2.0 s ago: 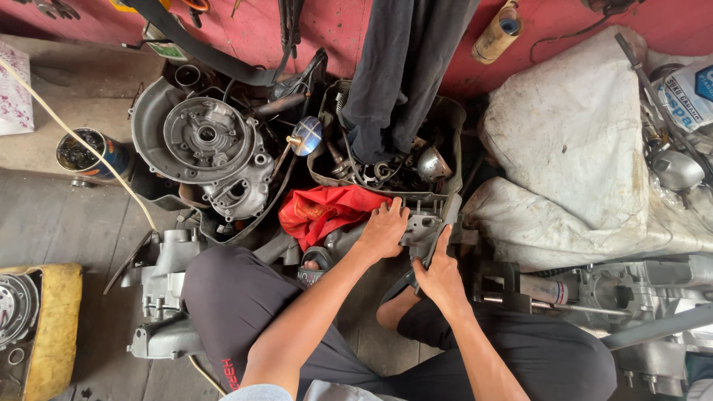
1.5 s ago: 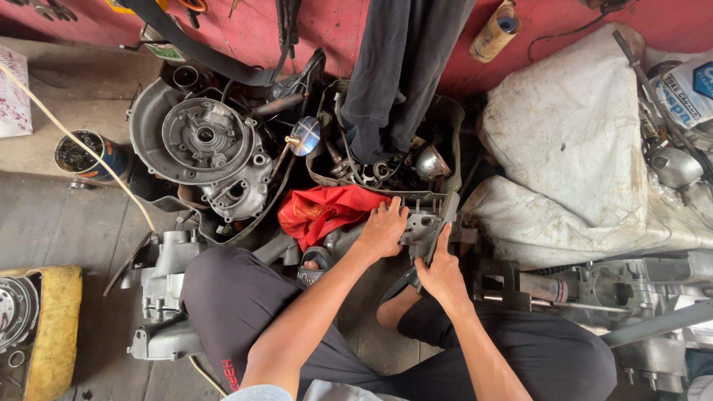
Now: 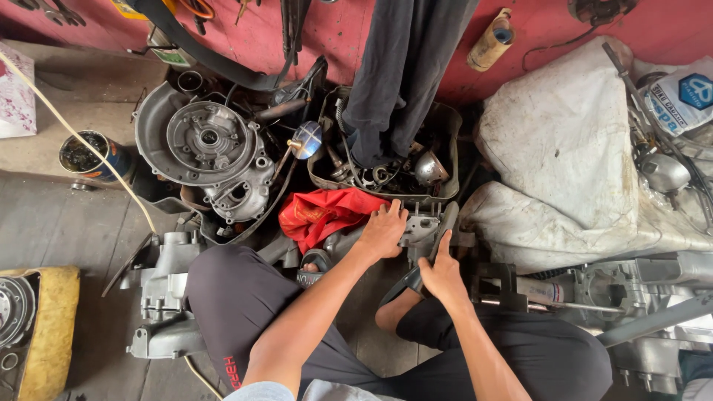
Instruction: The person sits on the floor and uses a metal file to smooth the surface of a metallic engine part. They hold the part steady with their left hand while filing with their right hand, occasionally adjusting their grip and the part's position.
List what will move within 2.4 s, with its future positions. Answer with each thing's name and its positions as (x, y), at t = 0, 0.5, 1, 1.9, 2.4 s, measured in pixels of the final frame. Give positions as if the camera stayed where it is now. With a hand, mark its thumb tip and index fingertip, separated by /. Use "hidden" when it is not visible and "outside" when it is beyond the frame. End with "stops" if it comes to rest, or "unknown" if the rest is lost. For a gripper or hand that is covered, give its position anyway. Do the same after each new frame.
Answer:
flat grey metal file: (440, 235) (440, 236) (442, 231) (441, 232) (437, 251)
right hand: (419, 263)/(448, 232) (422, 265)/(449, 233) (424, 262)/(449, 229) (425, 261)/(447, 230) (420, 281)/(447, 247)

